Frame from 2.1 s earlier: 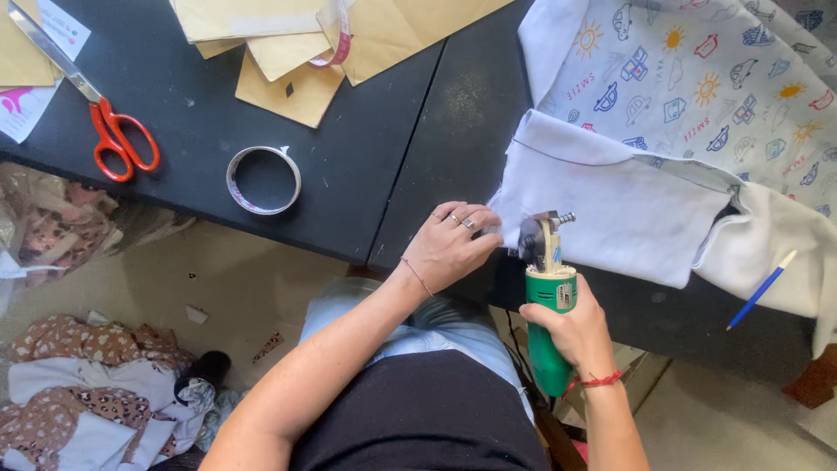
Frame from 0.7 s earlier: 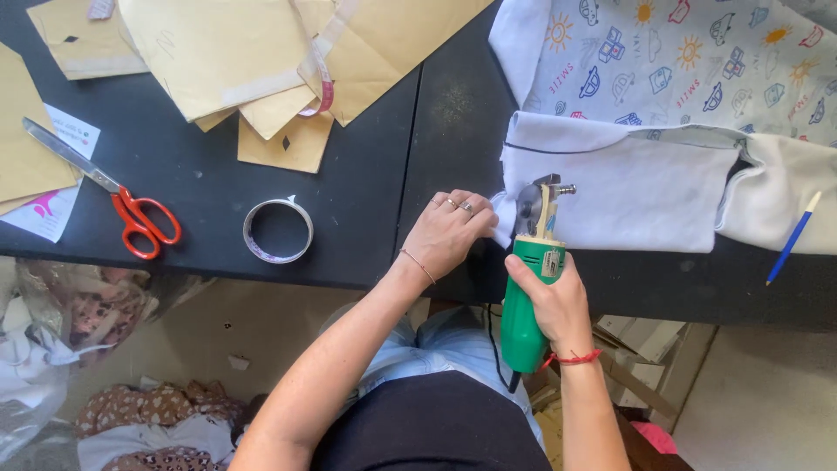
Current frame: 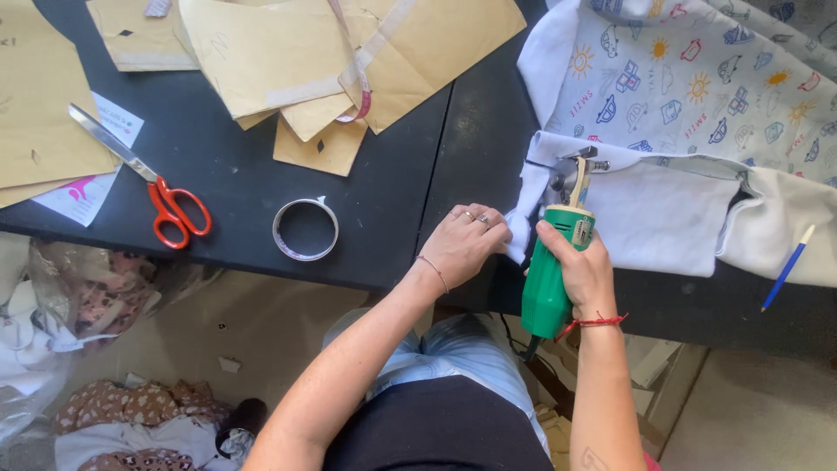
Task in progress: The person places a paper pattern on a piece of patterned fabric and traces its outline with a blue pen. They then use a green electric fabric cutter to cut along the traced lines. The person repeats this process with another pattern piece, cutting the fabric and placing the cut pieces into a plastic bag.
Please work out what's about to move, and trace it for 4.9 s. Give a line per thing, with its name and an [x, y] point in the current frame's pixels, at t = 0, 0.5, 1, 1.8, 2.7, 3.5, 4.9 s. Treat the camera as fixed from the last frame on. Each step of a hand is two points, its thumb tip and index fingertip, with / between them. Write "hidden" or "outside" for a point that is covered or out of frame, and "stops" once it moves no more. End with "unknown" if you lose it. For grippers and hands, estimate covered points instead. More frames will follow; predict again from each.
green electric fabric cutter: [560, 249] [528, 302] [430, 303] [665, 357] [822, 260] [521, 289] [782, 332]
white folded cut fabric piece: [643, 220] [621, 212] [621, 212] [621, 212] [621, 212] [621, 212] [641, 225]
short white fabric offcut: [522, 216] [399, 304] outside hidden hidden hidden hidden
long white fabric strip: [615, 154] [615, 154] [615, 154] [615, 154] [651, 147] [221, 285] hidden
left hand: [510, 240]/[500, 235] [368, 308]/[372, 303] [6, 377]/outside [556, 228]/[563, 215] [712, 153]/[688, 148] [168, 366]/[169, 362] [570, 192]/[573, 178]
right hand: [517, 219]/[545, 229] [496, 315]/[520, 279] [407, 337]/[428, 283] [640, 356]/[667, 351] [810, 247]/[808, 243] [500, 316]/[514, 271] [757, 326]/[799, 330]

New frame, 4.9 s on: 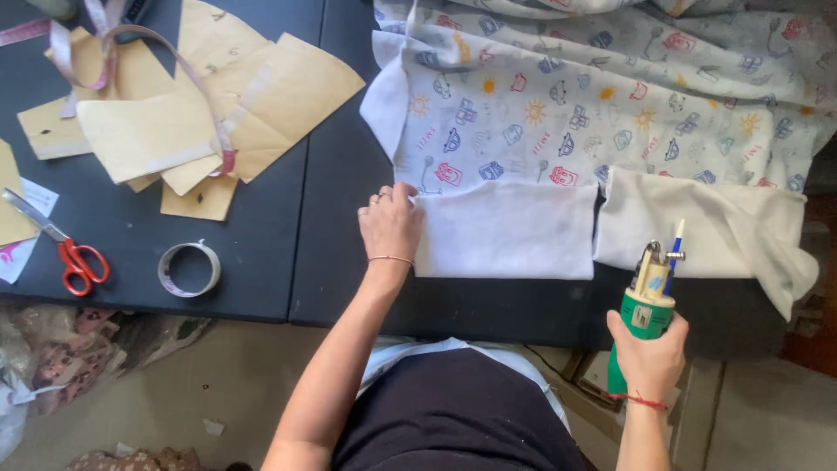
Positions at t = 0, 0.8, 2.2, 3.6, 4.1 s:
green electric fabric cutter: [643, 319] [637, 268] [637, 268] [416, 384] [414, 356]
white folded cut fabric piece: [505, 233] [536, 170] [488, 256] [437, 266] [437, 266]
left hand: [412, 209]/[410, 196] [439, 142]/[431, 132] [397, 230]/[384, 219] [360, 319]/[370, 315] [354, 319]/[365, 312]
right hand: [611, 315]/[658, 315] [644, 163]/[650, 156] [576, 234]/[583, 230] [393, 387]/[417, 370] [378, 367]/[413, 354]

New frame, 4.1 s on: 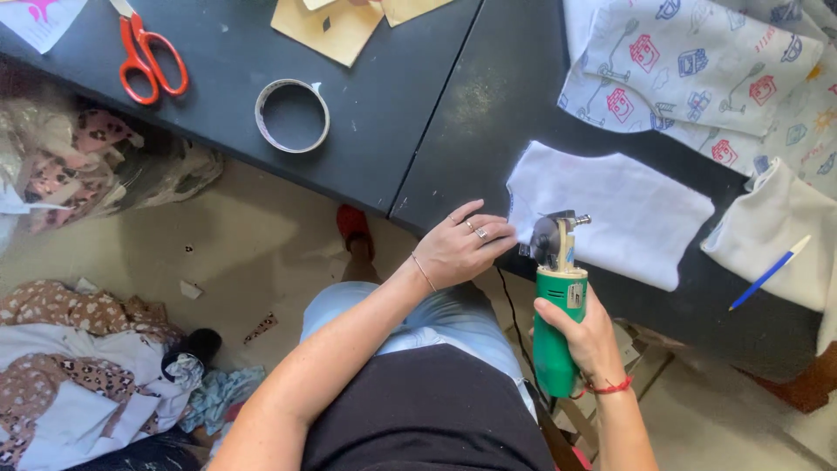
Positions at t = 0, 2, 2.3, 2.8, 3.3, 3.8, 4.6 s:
clear plastic bag of fabric scraps: [72, 164] [72, 164] [72, 164] outside [7, 175] [51, 209] [10, 128]
small white fabric offcut: [521, 230] outside hidden hidden hidden hidden hidden
left hand: [500, 244]/[513, 240] outside outside outside outside [14, 323]/[41, 340] outside/[31, 237]
right hand: [519, 304]/[545, 299] [311, 201]/[308, 149] outside [44, 161]/[73, 166] [212, 156]/[209, 165] [211, 185]/[211, 184] [211, 118]/[213, 127]

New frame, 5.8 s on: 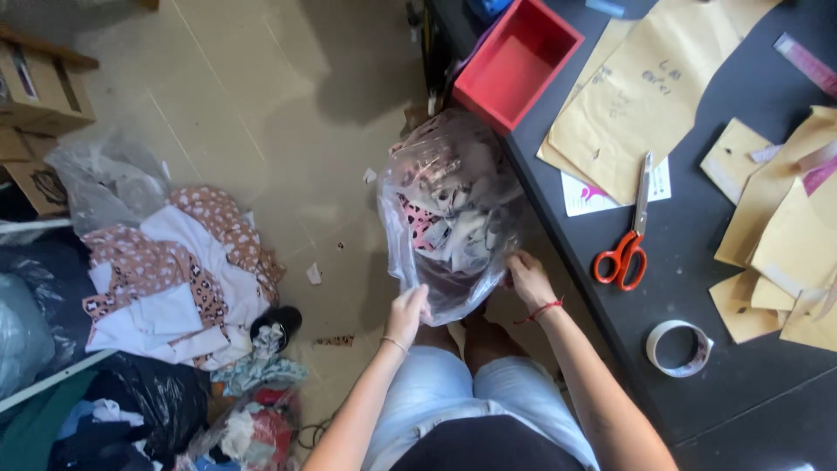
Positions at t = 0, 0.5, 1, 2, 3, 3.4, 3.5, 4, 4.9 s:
clear plastic bag of fabric scraps: [451, 212] [451, 205] [469, 196] [434, 235] [423, 199] [425, 186] [424, 186] [434, 203] [415, 177]
left hand: [425, 287]/[427, 307] [400, 266]/[359, 249] [445, 239]/[425, 209] [363, 290]/[373, 299] [412, 254]/[416, 252] [455, 293]/[453, 261] [452, 293]/[463, 258] [446, 309]/[457, 288] [389, 173]/[379, 129]
right hand: [506, 258]/[501, 264] [513, 263]/[506, 275] [540, 263]/[523, 278] [490, 295]/[491, 317] [497, 285]/[497, 305] [515, 295]/[507, 323] [516, 306]/[510, 327] [495, 308]/[486, 291] [485, 278]/[476, 257]

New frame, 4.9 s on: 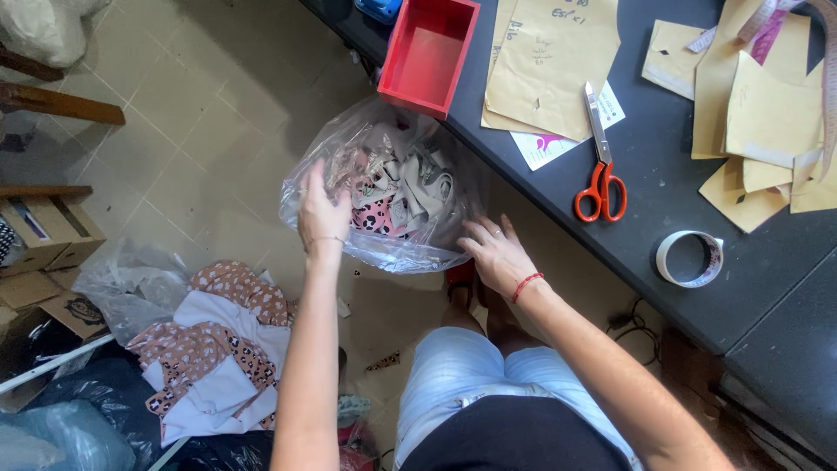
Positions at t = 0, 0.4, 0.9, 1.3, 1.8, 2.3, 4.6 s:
left hand: [348, 193]/[324, 157] [409, 214]/[407, 199] [704, 396]/[679, 394] outside outside outside outside
right hand: [478, 258]/[462, 241] [516, 290]/[494, 277] [728, 404]/[713, 391] outside outside outside outside

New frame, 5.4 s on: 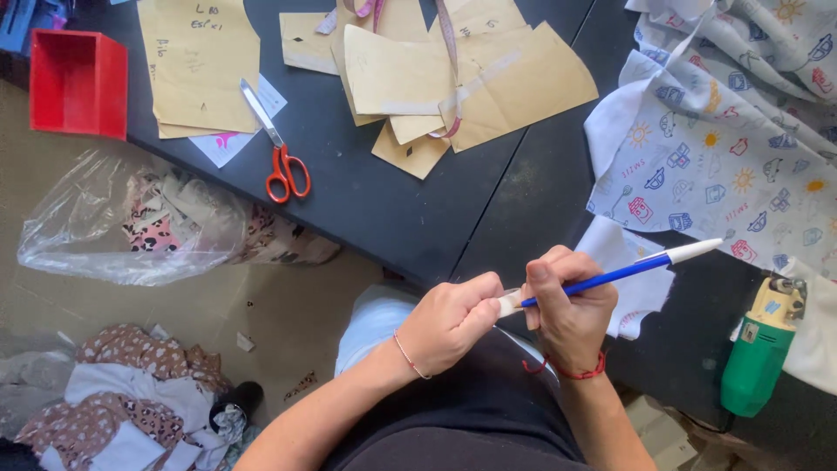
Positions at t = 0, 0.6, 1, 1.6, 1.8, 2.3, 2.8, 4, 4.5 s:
blue pen with white cap: [620, 272] [630, 279] [568, 342] [640, 379] [670, 306] [660, 298] [581, 274] [364, 160] [355, 151]
roll of masking tape: [507, 302] [510, 309] [483, 271] [391, 205] [388, 188] [399, 192] stops
white folded cut fabric piece: [628, 268] [628, 268] [628, 268] [628, 268] [628, 268] [602, 285] [360, 74] outside outside
left hand: [501, 298]/[485, 318] [503, 306]/[485, 322] [511, 289]/[499, 293] [447, 204]/[450, 200] [440, 205]/[450, 178] [622, 280]/[597, 254] [319, 76]/[313, 55] [375, 72]/[389, 50] [528, 219]/[554, 220]
right hand: [535, 261]/[537, 288] [543, 266]/[544, 296] [520, 281]/[520, 275] [575, 302]/[576, 305] [656, 297]/[660, 296] [643, 298]/[666, 290] [550, 245]/[553, 251] [364, 191]/[370, 149] unknown

